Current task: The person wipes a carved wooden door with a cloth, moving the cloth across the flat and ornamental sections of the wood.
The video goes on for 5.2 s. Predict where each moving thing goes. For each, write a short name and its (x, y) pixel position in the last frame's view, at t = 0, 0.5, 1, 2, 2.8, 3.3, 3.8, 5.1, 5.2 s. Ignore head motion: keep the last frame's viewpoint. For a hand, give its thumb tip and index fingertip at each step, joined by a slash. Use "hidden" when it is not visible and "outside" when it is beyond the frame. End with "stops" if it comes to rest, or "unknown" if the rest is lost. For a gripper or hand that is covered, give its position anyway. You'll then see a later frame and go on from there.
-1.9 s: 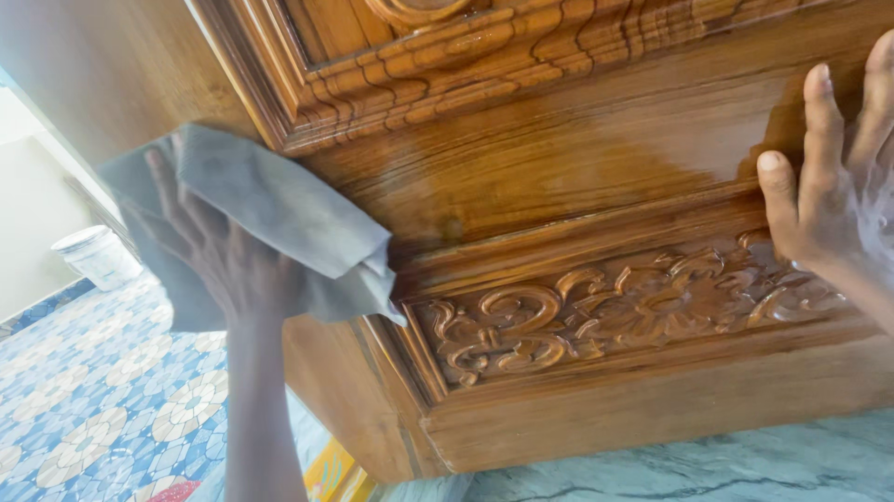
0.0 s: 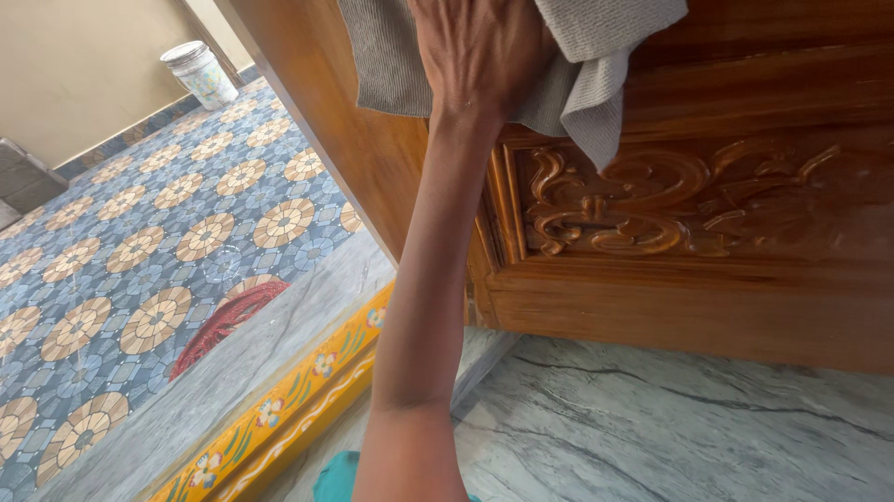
grey cleaning cloth: (510, 63) (520, 47) (534, 24) outside outside outside outside outside outside

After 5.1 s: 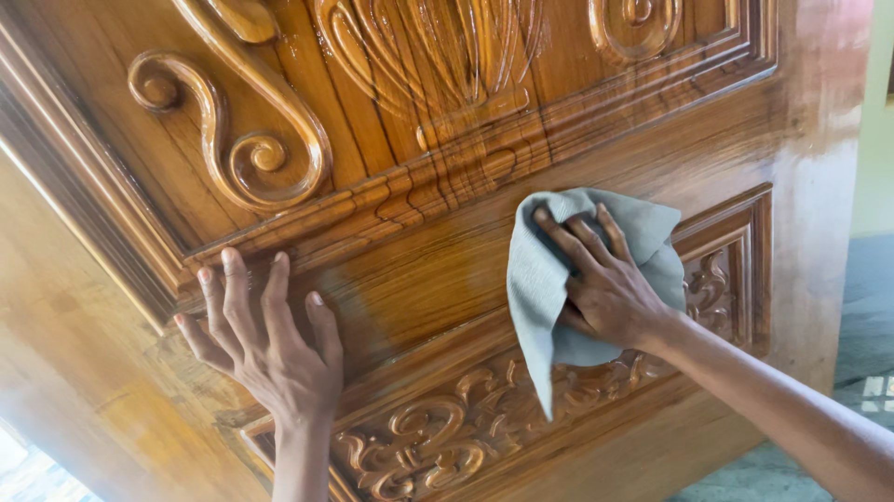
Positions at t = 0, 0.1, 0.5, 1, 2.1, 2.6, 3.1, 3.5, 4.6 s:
grey cleaning cloth: (590, 283) (593, 282) (724, 223) (705, 227) (692, 242) (719, 226) (687, 247) (633, 291) (756, 211)
right hand: (545, 300)/(528, 256) (557, 304)/(533, 266) (692, 231)/(693, 184) (654, 238)/(672, 183) (667, 243)/(675, 189) (694, 219)/(721, 167) (653, 247)/(672, 191) (594, 311)/(591, 264) (754, 199)/(787, 163)

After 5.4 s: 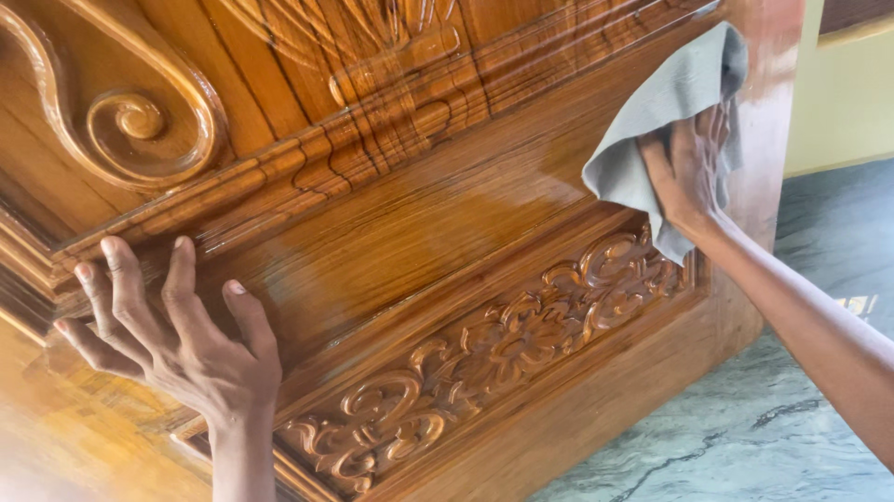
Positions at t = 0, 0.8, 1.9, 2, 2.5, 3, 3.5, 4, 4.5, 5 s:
grey cleaning cloth: (673, 137) (526, 253) (532, 170) (499, 188) (362, 272) (665, 92) (632, 132) (562, 208) (673, 135) (724, 100)
left hand: (219, 279)/(179, 246) (219, 285)/(176, 249) (215, 293)/(167, 259) (216, 293)/(167, 259) (209, 295)/(159, 258) (213, 290)/(166, 255) (213, 289)/(166, 254) (213, 282)/(168, 248) (201, 287)/(152, 249) (204, 282)/(156, 248)
right hand: (639, 139)/(685, 76) (496, 282)/(480, 250) (492, 201)/(508, 117) (457, 220)/(472, 137) (323, 284)/(292, 206) (611, 99)/(667, 51) (596, 145)/(623, 120) (524, 211)/(538, 142) (652, 130)/(688, 77) (658, 145)/(703, 94)

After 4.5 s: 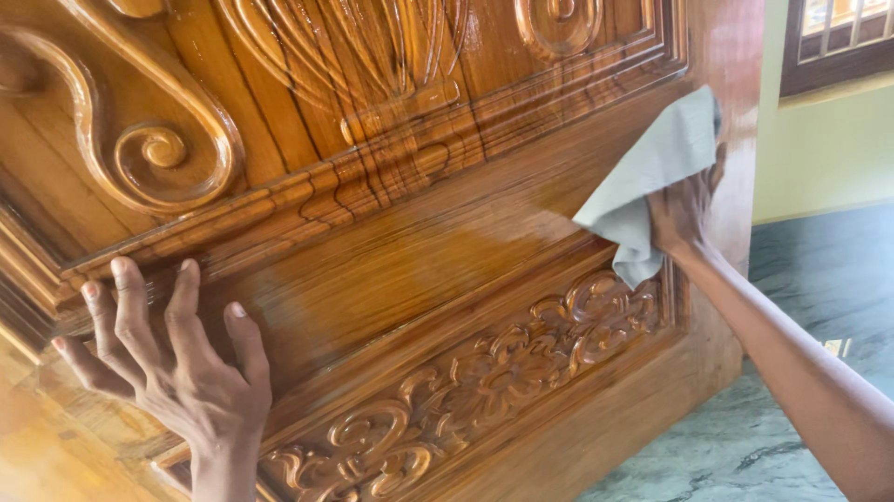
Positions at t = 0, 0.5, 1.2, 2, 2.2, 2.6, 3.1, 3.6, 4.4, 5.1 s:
grey cleaning cloth: (657, 179) (701, 149) (503, 283) (701, 162) (713, 166) (599, 200) (474, 268) (342, 333) (240, 394) (389, 333)
left hand: (225, 303)/(184, 266) (228, 298)/(187, 265) (232, 306)/(191, 270) (227, 300)/(185, 267) (226, 300)/(186, 266) (281, 300)/(238, 262) (569, 367)/(545, 283) (426, 321)/(373, 279) (309, 375)/(251, 339) (444, 353)/(429, 310)
right hand: (637, 173)/(668, 128) (644, 187)/(682, 143) (472, 322)/(441, 289) (667, 165)/(697, 110) (676, 167)/(710, 112) (539, 231)/(544, 168) (469, 299)/(455, 229) (518, 256)/(520, 211) (537, 233)/(533, 191) (542, 237)/(536, 196)

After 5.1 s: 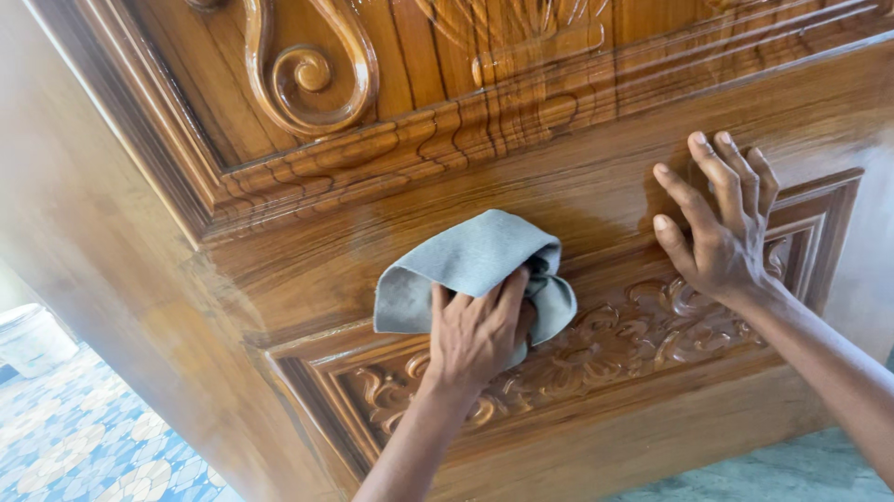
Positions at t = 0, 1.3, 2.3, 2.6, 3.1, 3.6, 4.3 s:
grey cleaning cloth: (475, 279) (434, 373) (710, 315) (773, 302) (600, 352) (438, 405) (517, 418)
left hand: (523, 311)/(519, 265) (473, 409)/(472, 361) (396, 302)/(380, 260) (367, 284)/(341, 238) stops
right hand: (657, 216)/(661, 171) (644, 220)/(646, 182) (690, 313)/(691, 264) (749, 300)/(768, 244) (567, 370)/(546, 334) (387, 433)/(358, 400) (521, 448)/(460, 440)

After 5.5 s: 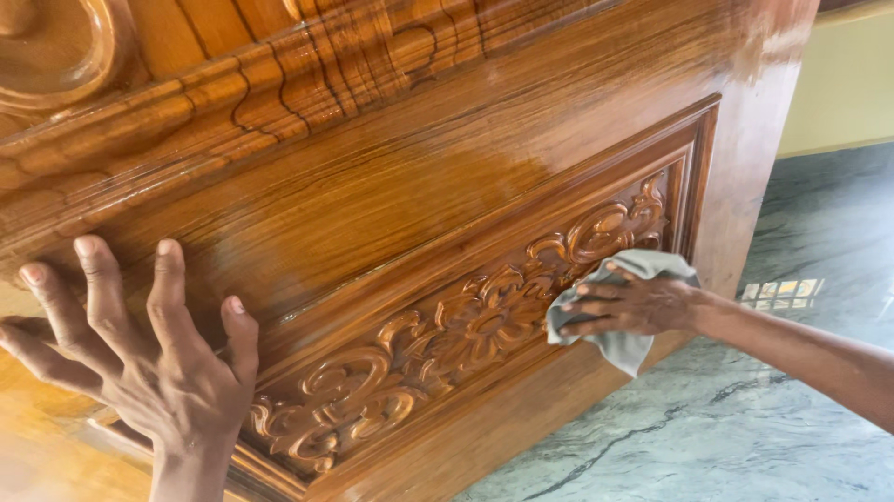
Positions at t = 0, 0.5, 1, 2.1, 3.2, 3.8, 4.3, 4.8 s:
grey cleaning cloth: (624, 307) (491, 317) (600, 251) (694, 295) (532, 451) (480, 248) (436, 260) (617, 131)
left hand: (228, 305)/(166, 247) (237, 302)/(178, 247) (234, 302)/(174, 250) (223, 310)/(173, 264) (217, 303)/(157, 249) (219, 301)/(159, 252) (218, 307)/(155, 258) (220, 306)/(162, 261)
right hand: (614, 328)/(566, 334) (453, 356)/(423, 317) (555, 261)/(554, 209) (689, 279)/(694, 243) (509, 428)/(484, 403) (461, 174)/(446, 149) (418, 301)/(387, 266) (592, 105)/(584, 47)

